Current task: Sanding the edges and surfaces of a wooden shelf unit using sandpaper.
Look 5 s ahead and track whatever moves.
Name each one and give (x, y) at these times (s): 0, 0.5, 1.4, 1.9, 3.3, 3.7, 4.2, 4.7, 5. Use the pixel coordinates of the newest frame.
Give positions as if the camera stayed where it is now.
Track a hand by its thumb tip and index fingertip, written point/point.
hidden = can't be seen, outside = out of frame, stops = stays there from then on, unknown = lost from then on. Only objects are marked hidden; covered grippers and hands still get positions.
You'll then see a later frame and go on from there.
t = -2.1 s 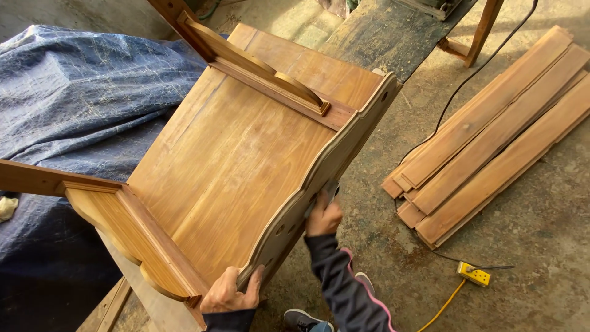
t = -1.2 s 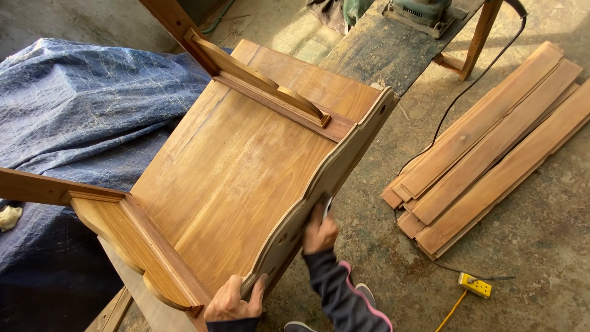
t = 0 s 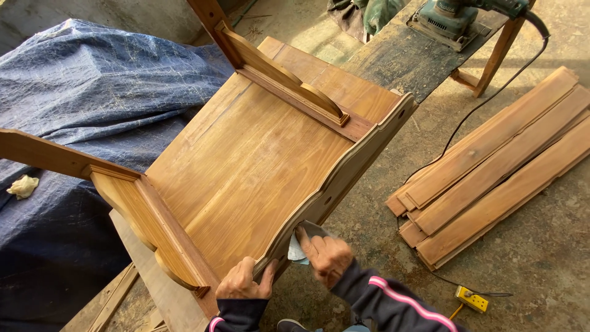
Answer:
folded grey-blue sandpaper: (302, 242) (303, 240) (312, 229) (302, 246) (310, 239) (320, 219) (314, 240) (311, 240) (306, 244)
right hand: (309, 248)/(299, 228) (309, 252)/(297, 229) (311, 240)/(303, 226) (300, 248)/(299, 251) (315, 239)/(305, 230) (316, 236)/(313, 221) (314, 236)/(307, 234) (318, 235)/(313, 238) (312, 237)/(305, 238)

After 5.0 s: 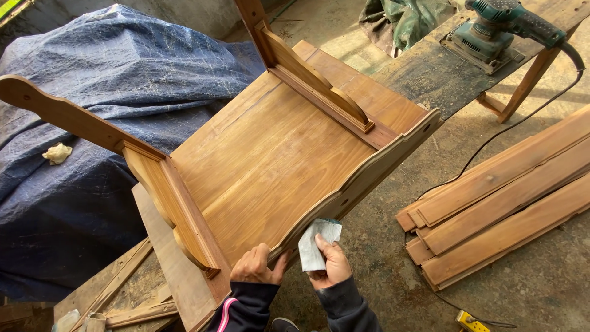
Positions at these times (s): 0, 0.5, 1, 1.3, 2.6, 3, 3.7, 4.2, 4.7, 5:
folded grey-blue sandpaper: (316, 242) (329, 238) (324, 243) (323, 242) (321, 233) (320, 232) (326, 240) (327, 234) (311, 255) (299, 256)
left hand: (286, 253)/(267, 258) (288, 249)/(266, 258) (286, 249)/(265, 256) (286, 249)/(264, 258) (287, 249)/(266, 258) (287, 249)/(265, 258) (286, 249)/(264, 258) (284, 249)/(262, 258) (283, 246)/(263, 257) (271, 272)/(258, 259)
right hand: (323, 235)/(316, 236) (341, 249)/(327, 227) (325, 238)/(318, 232) (324, 239)/(318, 228) (332, 235)/(321, 224) (327, 237)/(318, 226) (335, 238)/(330, 242) (333, 233)/(331, 237) (324, 255)/(312, 240) (312, 266)/(298, 245)

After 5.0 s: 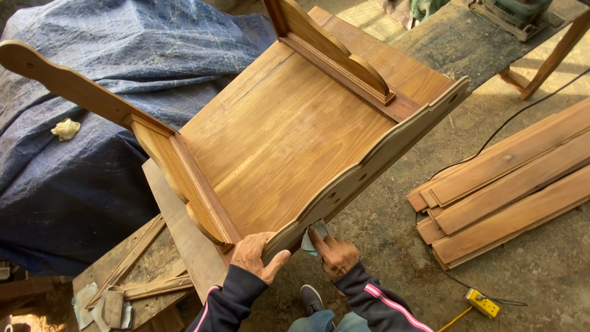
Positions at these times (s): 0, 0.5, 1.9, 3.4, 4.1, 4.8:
folded grey-blue sandpaper: (313, 236) (313, 244) (328, 240) (311, 242) (312, 236) (308, 234)
left hand: (288, 250)/(273, 238) (278, 250)/(260, 247) (281, 243)/(265, 245) stops
right hand: (326, 246)/(313, 225) (313, 238)/(307, 233) (330, 234)/(321, 228) (316, 235)/(313, 229) stops

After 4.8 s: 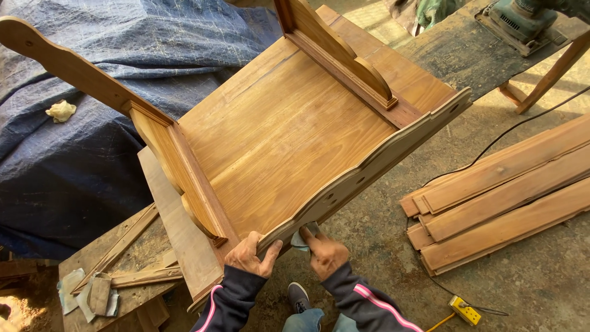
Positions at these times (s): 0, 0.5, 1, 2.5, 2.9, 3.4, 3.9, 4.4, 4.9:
folded grey-blue sandpaper: (303, 236) (301, 235) (330, 237) (327, 211) (365, 170) (382, 158) (386, 164) (391, 163) (401, 158)
left hand: (279, 243)/(260, 246) (277, 242)/(258, 245) (278, 242)/(259, 247) (311, 213)/(309, 197) (319, 211)/(308, 196) (322, 208)/(303, 201) (324, 207)/(304, 200) stops
right hand: (311, 241)/(303, 226) (311, 242)/(300, 227) (337, 231)/(331, 222) (334, 210)/(333, 198) (362, 179)/(376, 160) (383, 160)/(399, 144) (385, 161)/(388, 157) (384, 161)/(388, 158) (396, 155)/(403, 153)

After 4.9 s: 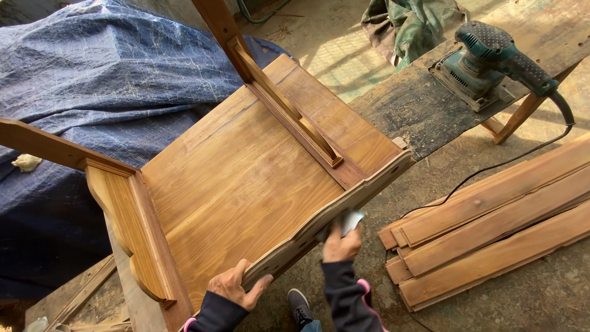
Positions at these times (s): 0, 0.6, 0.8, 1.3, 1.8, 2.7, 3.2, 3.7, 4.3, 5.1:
folded grey-blue sandpaper: (348, 222) (372, 203) (309, 260) (307, 260) (311, 263) (317, 264) (308, 263) (310, 262) (312, 261) (317, 253)
left hand: (268, 278)/(248, 270) (270, 275)/(245, 273) (273, 271)/(244, 276) (273, 273)/(243, 281) (273, 271)/(242, 281) (272, 270)/(242, 280) (272, 271)/(243, 281) (272, 269)/(241, 280) (272, 270)/(243, 281) (269, 271)/(244, 276)
right hand: (342, 220)/(351, 216) (356, 209)/(363, 208) (306, 255)/(310, 245) (300, 260)/(300, 255) (306, 257)/(303, 247) (323, 256)/(321, 246) (302, 263)/(301, 254) (306, 260)/(301, 254) (310, 257)/(306, 251) (322, 259)/(316, 248)

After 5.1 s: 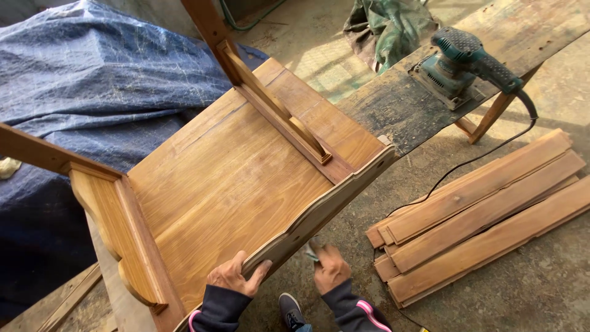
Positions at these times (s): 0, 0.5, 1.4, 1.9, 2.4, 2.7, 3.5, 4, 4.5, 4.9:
folded grey-blue sandpaper: (313, 247) (347, 199) (365, 186) (381, 177) (384, 176) (321, 220) (288, 222) (320, 219) (330, 202) (286, 250)
right hand: (319, 253)/(313, 242) (340, 206)/(354, 187) (357, 189)/(358, 189) (372, 179)/(368, 188) (373, 177)/(370, 186) (315, 225)/(323, 209) (299, 228)/(286, 215) (326, 216)/(324, 211) (339, 202)/(323, 197) (299, 241)/(287, 237)

